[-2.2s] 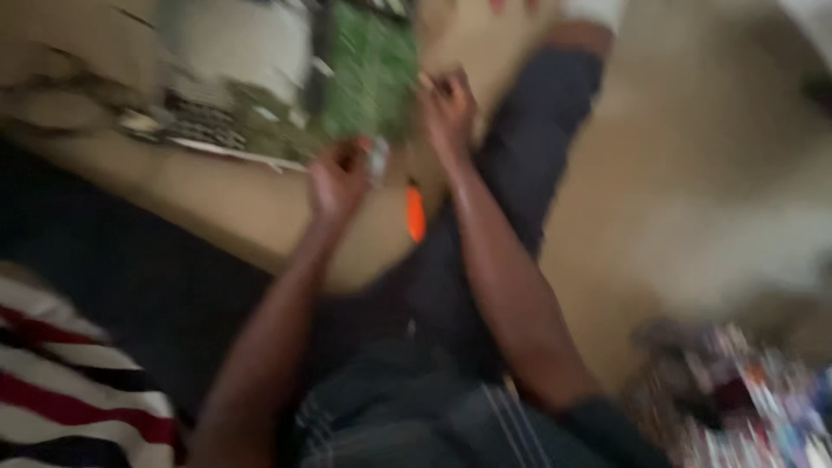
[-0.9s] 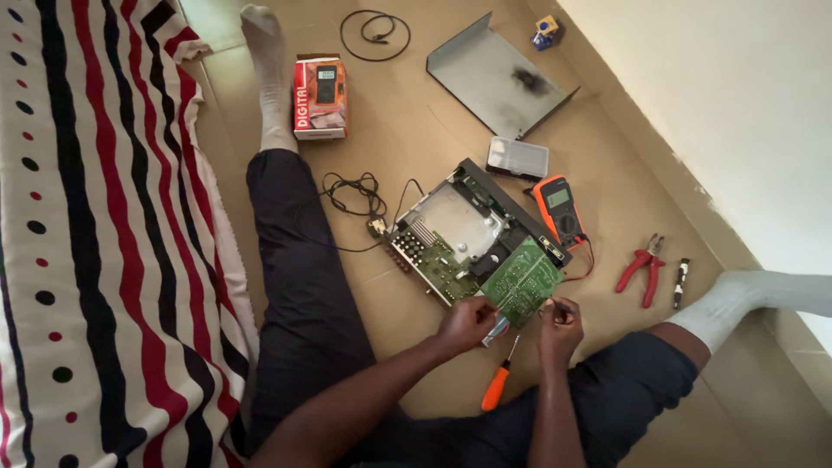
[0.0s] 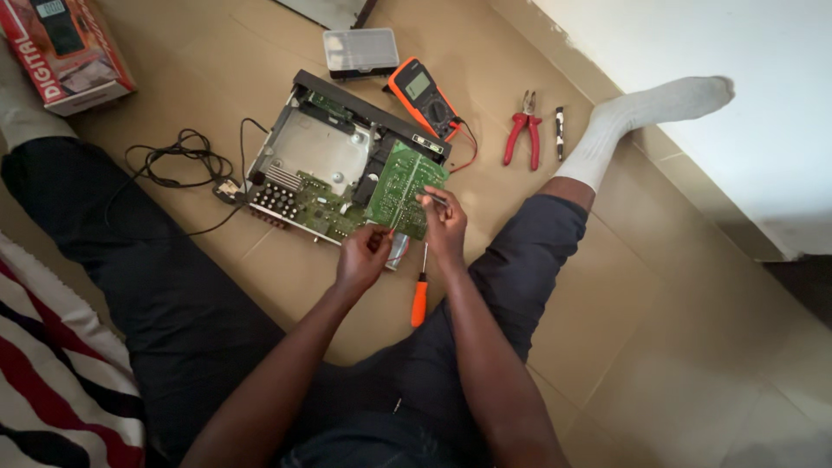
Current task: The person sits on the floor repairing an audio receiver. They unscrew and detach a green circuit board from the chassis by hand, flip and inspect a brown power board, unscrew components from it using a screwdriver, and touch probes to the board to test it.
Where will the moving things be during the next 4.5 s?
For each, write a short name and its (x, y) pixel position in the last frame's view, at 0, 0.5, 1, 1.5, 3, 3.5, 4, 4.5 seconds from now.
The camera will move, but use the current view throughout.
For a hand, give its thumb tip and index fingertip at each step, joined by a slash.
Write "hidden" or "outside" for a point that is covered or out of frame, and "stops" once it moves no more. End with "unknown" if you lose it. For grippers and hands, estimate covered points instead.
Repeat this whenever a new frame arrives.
red multimeter probe: (389, 235) (387, 230) (386, 226) (385, 227) (351, 224) (339, 207) (327, 193) (313, 194)
black multimeter probe: (435, 199) (462, 224) (433, 186) (433, 188) (395, 193) (381, 175) (365, 161) (349, 160)
left hand: (391, 244)/(388, 238) (412, 252)/(413, 256) (392, 230)/(390, 225) (391, 231)/(390, 227) (350, 228)/(350, 222) (338, 209)/(337, 204) (326, 196)/(326, 191) (311, 194)/(311, 189)
right hand: (425, 202)/(428, 189) (450, 208)/(444, 210) (428, 186)/(426, 177) (425, 186)/(424, 177) (382, 190)/(382, 184) (368, 174)/(368, 168) (352, 161)/(353, 152) (335, 158)/(337, 149)

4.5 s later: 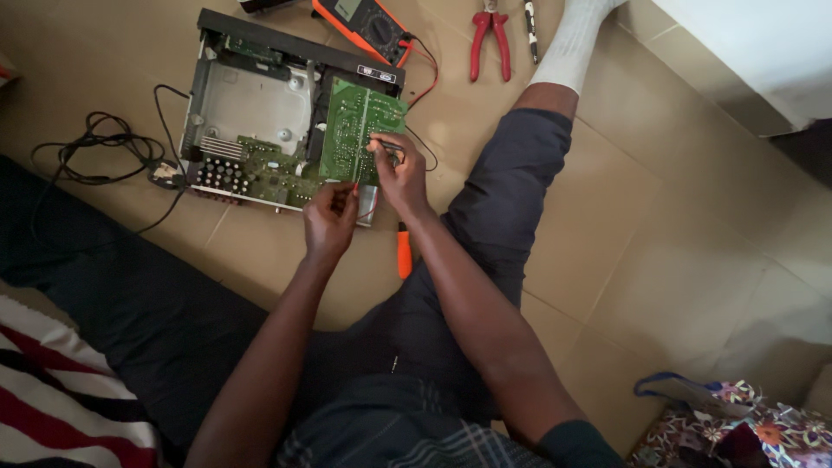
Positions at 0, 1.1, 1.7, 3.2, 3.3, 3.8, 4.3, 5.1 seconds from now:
red multimeter probe: (355, 192) (343, 181) (322, 168) (274, 162) (268, 163) (266, 163) (262, 158) (261, 149)
black multimeter probe: (390, 146) (379, 133) (399, 112) (362, 129) (353, 136) (333, 145) (324, 144) (308, 137)
left hand: (354, 193)/(351, 187) (343, 181)/(340, 176) (322, 171)/(321, 164) (277, 169)/(272, 161) (272, 168)/(267, 160) (265, 168)/(261, 159) (264, 163)/(258, 156) (258, 156)/(256, 148)
right hand: (374, 146)/(375, 135) (361, 133)/(362, 122) (387, 108)/(388, 101) (349, 132)/(350, 129) (338, 137)/(339, 135) (322, 148)/(327, 139) (315, 146)/(319, 139) (299, 140)/(304, 133)

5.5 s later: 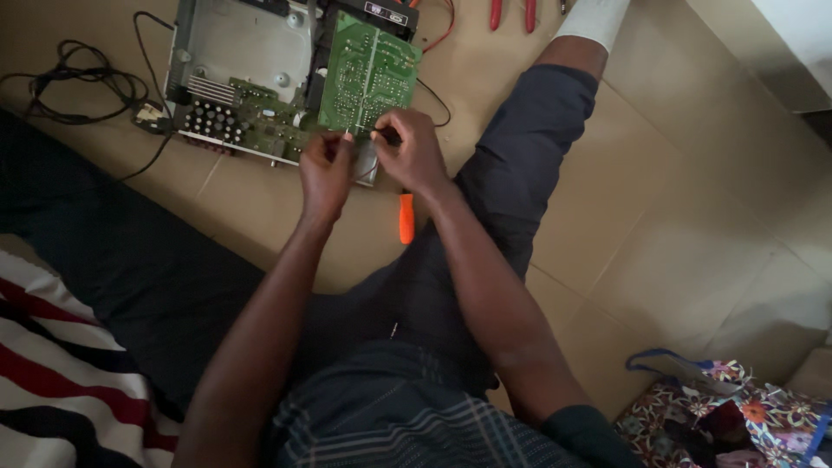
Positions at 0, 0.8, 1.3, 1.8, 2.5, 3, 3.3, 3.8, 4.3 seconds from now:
red multimeter probe: (347, 138) (341, 149) (339, 150) (340, 152) (333, 152) (331, 155) (329, 156) (331, 143) (327, 142)
black multimeter probe: (386, 133) (379, 145) (374, 148) (373, 153) (368, 153) (367, 156) (364, 158) (424, 101) (413, 106)
left hand: (347, 138)/(347, 141) (343, 146)/(348, 148) (342, 148)/(346, 151) (342, 150)/(346, 153) (335, 149)/(339, 152) (333, 150)/(337, 152) (331, 153)/(336, 156) (333, 138)/(336, 141) (330, 136)/(333, 138)
right hand: (375, 137)/(382, 128) (366, 148)/(373, 141) (362, 150)/(370, 144) (360, 155)/(369, 154) (353, 153)/(363, 151) (352, 155)/(363, 155) (348, 158)/(360, 158) (418, 103)/(419, 94) (409, 107)/(406, 95)

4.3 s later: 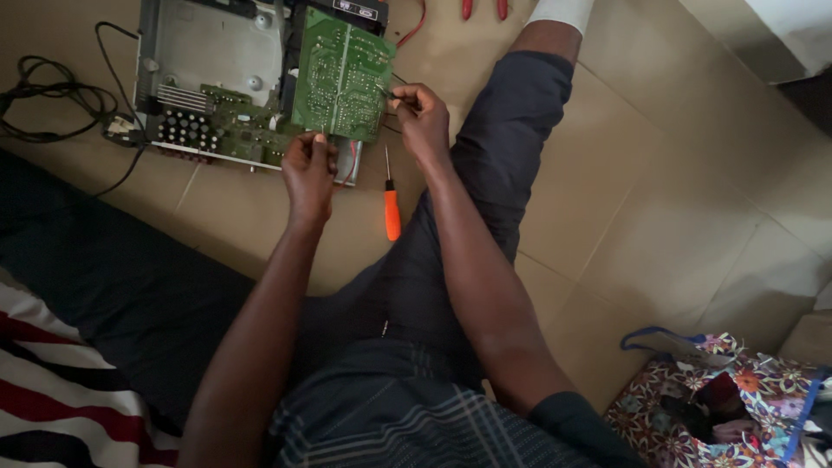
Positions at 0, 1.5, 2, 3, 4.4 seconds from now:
red multimeter probe: (320, 142) (317, 144) (317, 145) (307, 150) (297, 155)
black multimeter probe: (403, 100) (398, 106) (396, 106) (387, 111) (379, 118)
left hand: (323, 136)/(325, 138) (318, 138)/(323, 141) (319, 140)/(322, 141) (309, 145)/(312, 148) (298, 148)/(303, 151)
right hand: (399, 102)/(395, 90) (389, 103)/(387, 93) (390, 106)/(384, 95) (373, 107)/(376, 102) (362, 114)/(369, 111)

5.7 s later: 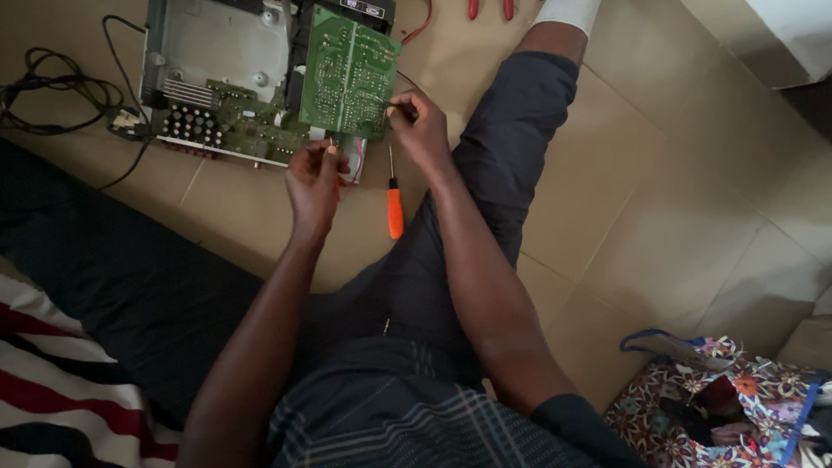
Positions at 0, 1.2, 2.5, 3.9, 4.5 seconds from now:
red multimeter probe: (330, 152) (326, 145) (324, 144) (305, 145) (311, 156)
black multimeter probe: (403, 109) (356, 147) (359, 136) (416, 85) (413, 86)
left hand: (333, 148)/(335, 147) (326, 142)/(333, 147) (326, 138)/(336, 137) (305, 141)/(314, 131) (311, 150)/(305, 132)
right hand: (390, 109)/(393, 103) (352, 149)/(336, 132) (346, 139)/(340, 129) (406, 83)/(407, 82) (402, 86)/(403, 83)

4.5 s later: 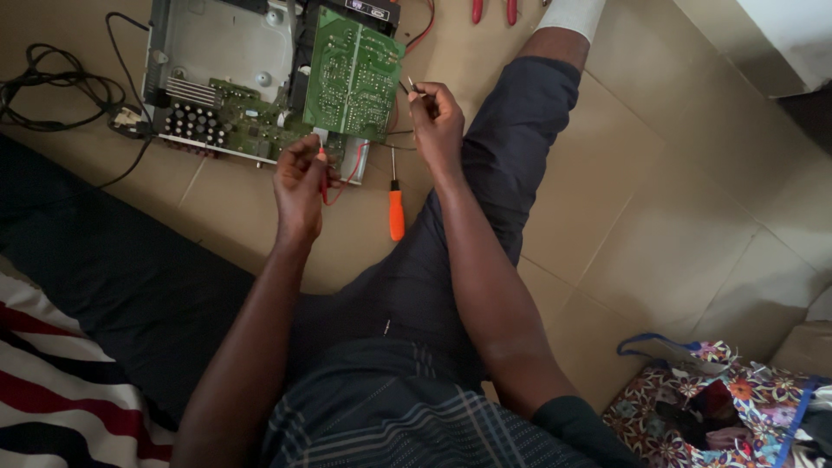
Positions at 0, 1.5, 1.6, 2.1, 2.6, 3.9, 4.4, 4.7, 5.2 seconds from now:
red multimeter probe: (321, 164) (336, 143) (339, 145) (348, 148) (357, 152) (343, 135) stops
black multimeter probe: (422, 96) (410, 111) (410, 112) (402, 125) stops
left hand: (321, 158)/(315, 140) (341, 151)/(333, 142) (344, 154)/(337, 147) (349, 155)/(343, 146) (360, 157)/(353, 145) (346, 142)/(336, 139) (347, 136)/(338, 137) stops
right hand: (412, 95)/(413, 93) (401, 110)/(400, 108) (402, 114)/(402, 111) (391, 127)/(392, 124) stops

